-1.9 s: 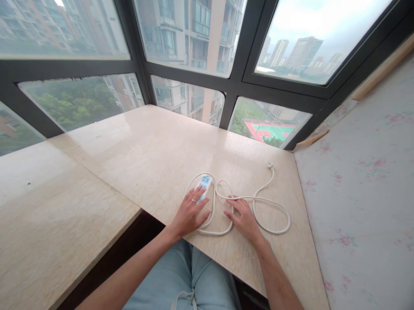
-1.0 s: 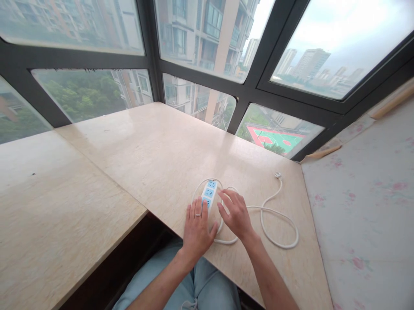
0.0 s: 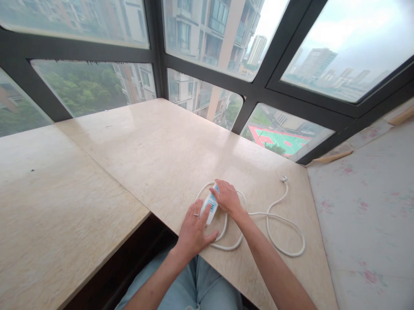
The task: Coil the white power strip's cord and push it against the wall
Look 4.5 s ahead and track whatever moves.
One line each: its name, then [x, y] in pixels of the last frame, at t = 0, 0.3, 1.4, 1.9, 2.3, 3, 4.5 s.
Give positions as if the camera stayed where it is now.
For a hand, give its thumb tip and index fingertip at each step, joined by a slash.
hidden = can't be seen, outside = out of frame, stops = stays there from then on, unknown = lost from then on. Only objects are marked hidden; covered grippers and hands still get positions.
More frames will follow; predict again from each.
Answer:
white power strip with cord: [210, 205] [208, 204] [210, 200] [210, 202] [209, 200] [211, 201] [211, 189]
left hand: [213, 229]/[210, 204] [194, 219]/[204, 202] [226, 235]/[223, 204] [224, 239]/[224, 206] [222, 243]/[224, 207] [215, 242]/[224, 208] [201, 214]/[217, 195]
right hand: [211, 188]/[214, 181] [216, 195]/[219, 184] [228, 218]/[234, 191] [267, 216]/[262, 215] [275, 199]/[273, 200] [272, 197]/[276, 202] [264, 221]/[259, 224]

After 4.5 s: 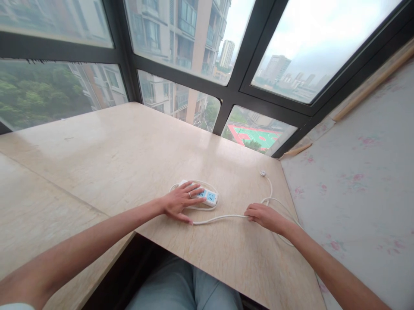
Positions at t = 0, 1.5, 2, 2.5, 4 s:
left hand: [192, 224]/[206, 201] [203, 201]/[197, 183] [200, 201]/[197, 183] [195, 193]/[193, 182] [180, 190]/[179, 190]
right hand: [251, 217]/[248, 221] [221, 209]/[215, 205] [221, 209]/[216, 207] [222, 204]/[218, 197] [224, 217]/[220, 202]

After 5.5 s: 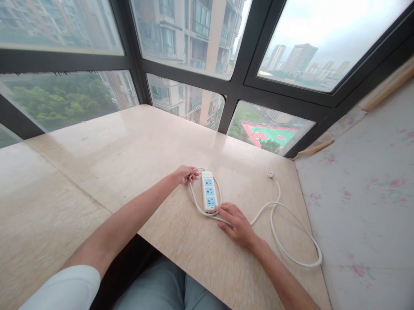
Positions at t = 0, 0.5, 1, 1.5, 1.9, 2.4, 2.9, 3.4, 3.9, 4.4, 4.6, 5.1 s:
white power strip with cord: [209, 191] [211, 190] [203, 192] [210, 208] [212, 204] [211, 205] [211, 202] [197, 199] [182, 193] stops
left hand: [199, 170]/[199, 170] [205, 170]/[205, 173] [208, 173]/[213, 174] [230, 196]/[238, 202] [240, 208]/[237, 205] [231, 223]/[234, 218] [215, 224]/[221, 226] [181, 216]/[188, 221] [159, 203]/[167, 210] [156, 211]/[165, 207] [166, 208]/[167, 204] [172, 201]/[165, 189]
right hand: [220, 223]/[214, 206] [225, 224]/[217, 210] [240, 221]/[235, 220] [246, 212]/[242, 210] [246, 213]/[243, 210] [246, 212]/[243, 210] [247, 221]/[244, 219] [252, 235]/[245, 228] [261, 278]/[249, 238] [277, 227]/[271, 227] [278, 215]/[275, 209] [278, 221]/[278, 219]

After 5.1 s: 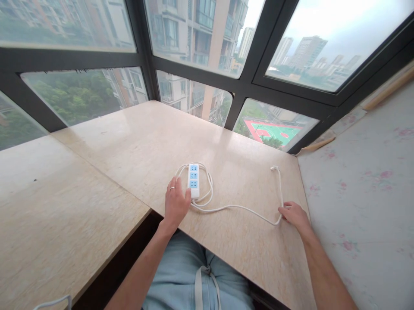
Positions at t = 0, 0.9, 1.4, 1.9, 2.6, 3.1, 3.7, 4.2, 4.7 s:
white power strip with cord: [194, 181] [193, 178] [198, 180] [204, 185] [209, 187] [207, 189] [214, 184] [227, 197] [224, 197]
left hand: [188, 188]/[181, 177] [202, 190]/[187, 176] [198, 193]/[193, 176] [195, 197]/[205, 179] [213, 192]/[210, 178] [227, 205]/[226, 200] [220, 205]/[226, 209] [203, 206]/[213, 215] [218, 218]/[219, 216]

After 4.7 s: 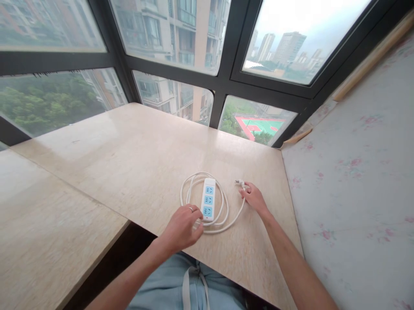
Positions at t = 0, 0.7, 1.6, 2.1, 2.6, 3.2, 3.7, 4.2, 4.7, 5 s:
white power strip with cord: [208, 199] [208, 200] [202, 202] [198, 202] [201, 200] [207, 198] [206, 200] [213, 206] [221, 211] [230, 203]
left hand: [200, 224]/[202, 221] [214, 235]/[207, 224] [195, 229]/[193, 225] [180, 202]/[181, 208] [206, 186]/[200, 177] [221, 206]/[213, 186] [225, 214]/[216, 189] [227, 235]/[228, 201] [220, 218]/[221, 200] [215, 216]/[208, 198]
right hand: [241, 190]/[241, 184] [240, 196]/[240, 189] [244, 183]/[244, 179] [237, 185]/[238, 180] [222, 181]/[220, 174] [222, 192]/[224, 182] [223, 182]/[224, 175] [215, 187]/[223, 173] [233, 196]/[232, 191] [251, 198]/[251, 191]

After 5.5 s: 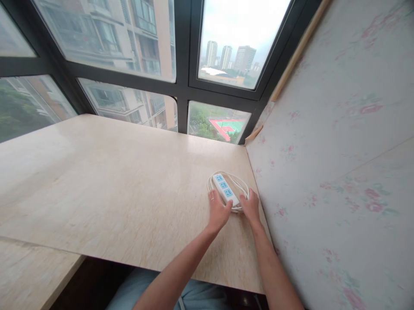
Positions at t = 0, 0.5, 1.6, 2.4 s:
white power strip with cord: [225, 189] [235, 177] [237, 170] [232, 171]
left hand: [229, 201]/[215, 188] [236, 185]/[228, 174] [216, 179]/[220, 178] [192, 204]/[196, 200]
right hand: [243, 193]/[247, 187] [250, 186]/[253, 181] [241, 185]/[238, 183] [185, 208]/[183, 209]

